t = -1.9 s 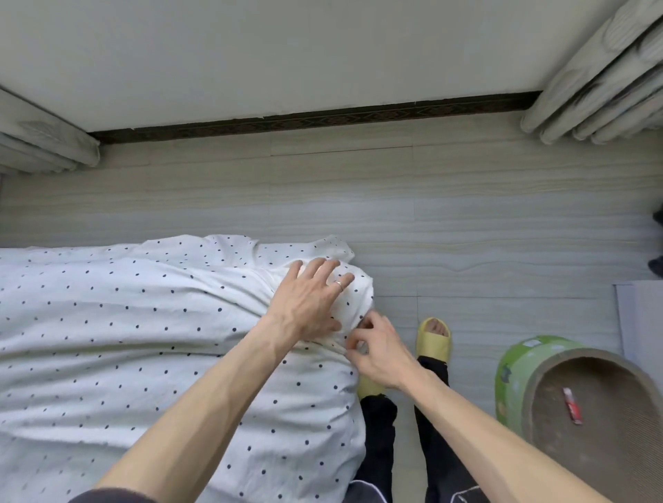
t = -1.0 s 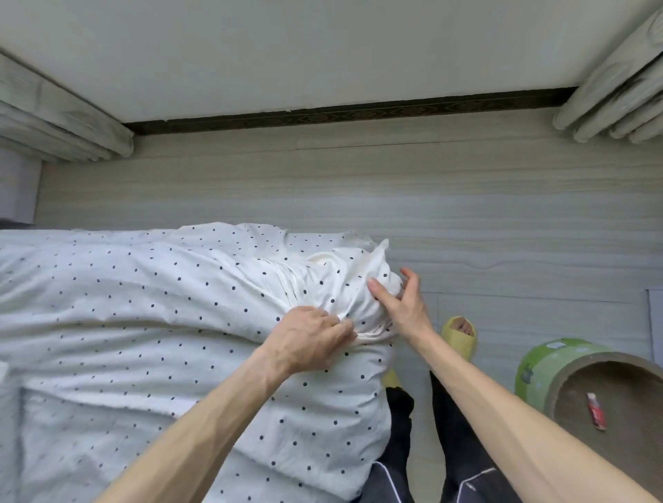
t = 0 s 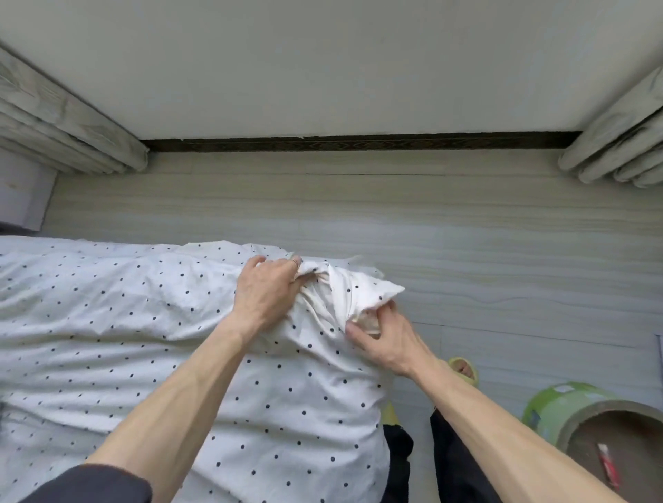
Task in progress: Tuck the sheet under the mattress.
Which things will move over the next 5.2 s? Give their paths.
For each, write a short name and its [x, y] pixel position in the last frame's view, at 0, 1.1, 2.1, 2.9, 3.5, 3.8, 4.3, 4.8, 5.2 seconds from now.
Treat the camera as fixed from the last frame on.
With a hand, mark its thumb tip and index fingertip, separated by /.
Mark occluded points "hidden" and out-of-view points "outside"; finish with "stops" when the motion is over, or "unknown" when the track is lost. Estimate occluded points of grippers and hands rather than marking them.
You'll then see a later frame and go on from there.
white polka-dot duvet with lilac underside: [197, 368] [209, 350] outside outside [162, 481] [186, 412] [172, 403] [112, 406] [117, 402]
left hand: [310, 268]/[293, 268] [359, 304]/[351, 277] outside outside [270, 357]/[245, 337] [251, 294]/[232, 293] [266, 278]/[242, 277] [166, 303]/[144, 308] [140, 313]/[129, 318]
right hand: [341, 328]/[357, 304] [406, 275]/[406, 301] [381, 372]/[400, 334] outside [283, 267]/[303, 232] [268, 249]/[284, 264] [295, 218]/[308, 224] [154, 270]/[116, 263] [116, 254]/[134, 244]

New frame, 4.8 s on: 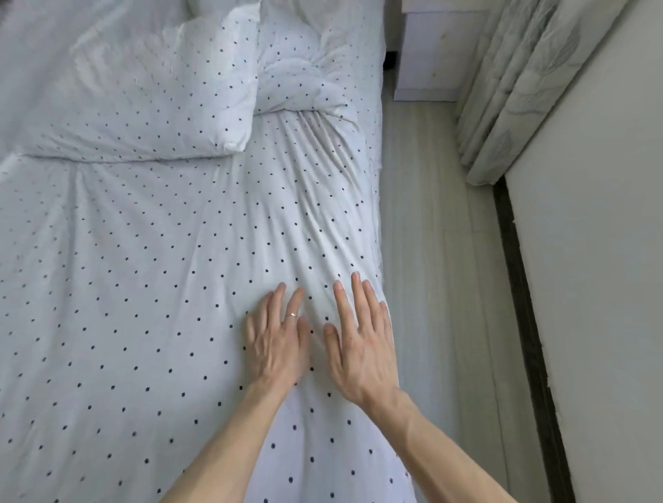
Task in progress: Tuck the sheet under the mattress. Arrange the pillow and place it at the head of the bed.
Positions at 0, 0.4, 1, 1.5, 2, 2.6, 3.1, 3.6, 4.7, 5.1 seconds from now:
white polka-dot duvet with lilac underside: [186, 301] [208, 269] [222, 233] [214, 243] [214, 243] [214, 243] [276, 151] [234, 67] [215, 14] outside
white polka-dot pillow: [150, 99] [150, 99] [150, 99] [150, 99] [150, 99] [165, 130] [164, 170] [144, 191] stops
left hand: [300, 322]/[296, 293] [296, 275]/[292, 259] [320, 199]/[317, 185] [312, 194]/[306, 184] [323, 150]/[314, 143] [261, 97]/[240, 56] [241, 123]/[234, 90] outside outside outside
right hand: [332, 327]/[339, 284] [360, 239]/[375, 247] [404, 189]/[406, 208] [354, 190]/[354, 173] [358, 144]/[342, 120] [293, 91]/[287, 72] [354, 47]/[353, 37] [360, 73]/[360, 72] outside outside

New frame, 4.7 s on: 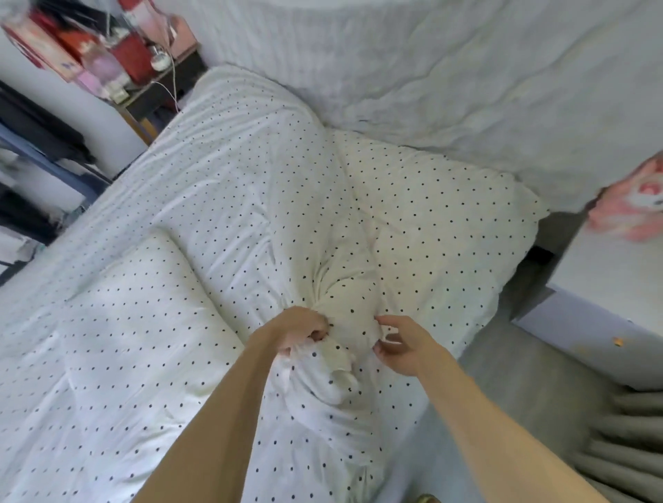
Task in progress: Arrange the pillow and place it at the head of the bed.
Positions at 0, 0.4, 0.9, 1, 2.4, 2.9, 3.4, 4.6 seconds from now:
white polka-dot duvet with lilac underside: [238, 270] [242, 252] [300, 229] [308, 224] [368, 180] [385, 180] [395, 193] [332, 223]
left hand: [320, 337]/[311, 329] [360, 315]/[361, 307] [441, 224]/[433, 223] [445, 205]/[434, 203] [512, 150]/[509, 146] [500, 153]/[486, 163] [504, 157]/[495, 156] [363, 252]/[346, 242]
right hand: [373, 318]/[379, 331] [432, 256]/[434, 261] [513, 264]/[512, 246] [516, 284]/[508, 267] [558, 183]/[557, 194] [558, 173]/[560, 186] [554, 203]/[574, 204] [443, 175]/[467, 163]

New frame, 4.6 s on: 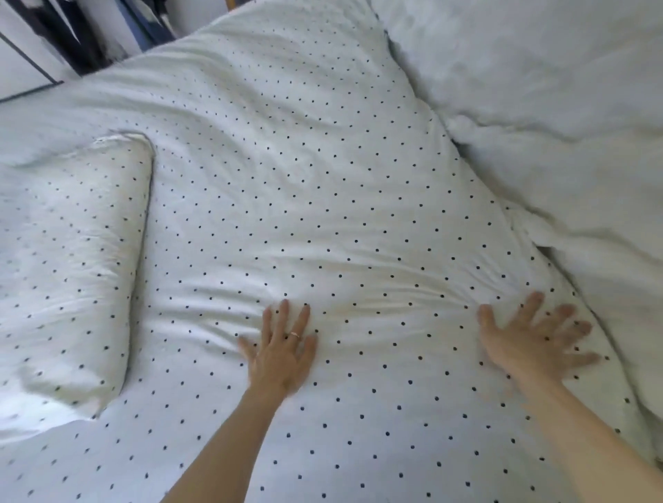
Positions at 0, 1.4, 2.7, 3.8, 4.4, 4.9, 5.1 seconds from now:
white polka-dot duvet with lilac underside: [300, 270] [276, 384] outside [239, 51] stops
white polka-dot pillow: [64, 285] [64, 285] [64, 285] [64, 285] [90, 278] outside outside
left hand: [312, 334]/[303, 304] outside outside outside [4, 303]/outside outside outside
right hand: [490, 303]/[539, 301] outside outside outside [77, 254]/[136, 254] outside outside

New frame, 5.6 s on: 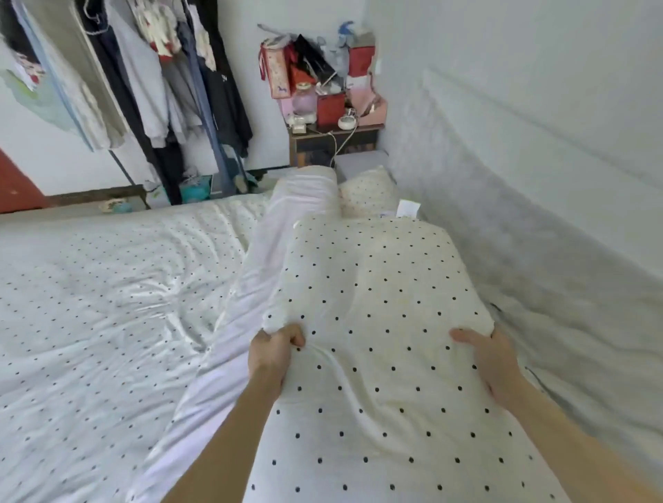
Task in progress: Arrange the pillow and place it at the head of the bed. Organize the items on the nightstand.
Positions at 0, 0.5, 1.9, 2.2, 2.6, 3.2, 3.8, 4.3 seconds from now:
white polka-dot pillow: [383, 358] [465, 346] [400, 276] [395, 276] [397, 275] [410, 298] [426, 314] [426, 314]
left hand: [301, 346]/[295, 341] [400, 335]/[389, 338] [383, 237]/[371, 232] [362, 227]/[359, 231] [389, 228]/[383, 219] [403, 256]/[395, 242] [463, 421]/[444, 381] [448, 440]/[439, 396]
right hand: [448, 330]/[461, 327] [527, 304]/[535, 298] [408, 236]/[416, 225] [408, 234]/[416, 225] [408, 236]/[415, 226] [446, 296]/[451, 283] [485, 386]/[503, 356] [483, 394]/[509, 377]

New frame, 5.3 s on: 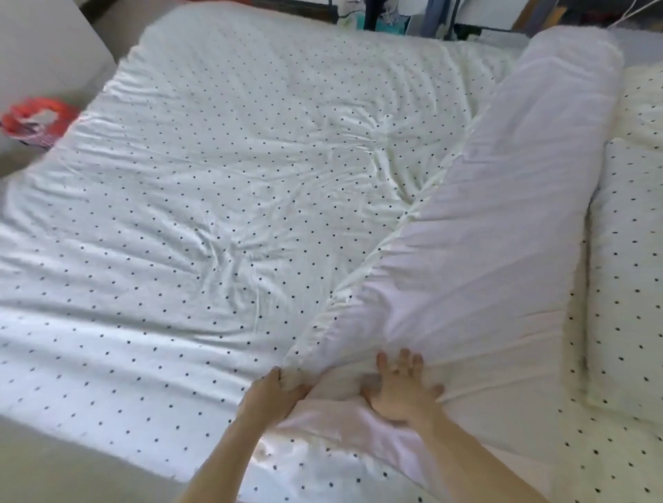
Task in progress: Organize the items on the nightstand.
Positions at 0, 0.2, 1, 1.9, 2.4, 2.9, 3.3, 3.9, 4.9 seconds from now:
white polka-dot duvet with lilac underside: [300, 239] [280, 238] [449, 281] outside outside outside [602, 254] stops
left hand: [311, 386]/[284, 383] [339, 435]/[339, 408] outside/[611, 423] outside outside outside outside [611, 332]/[598, 304] outside
right hand: [365, 375]/[384, 354] [370, 346]/[373, 380] outside outside outside outside outside outside outside

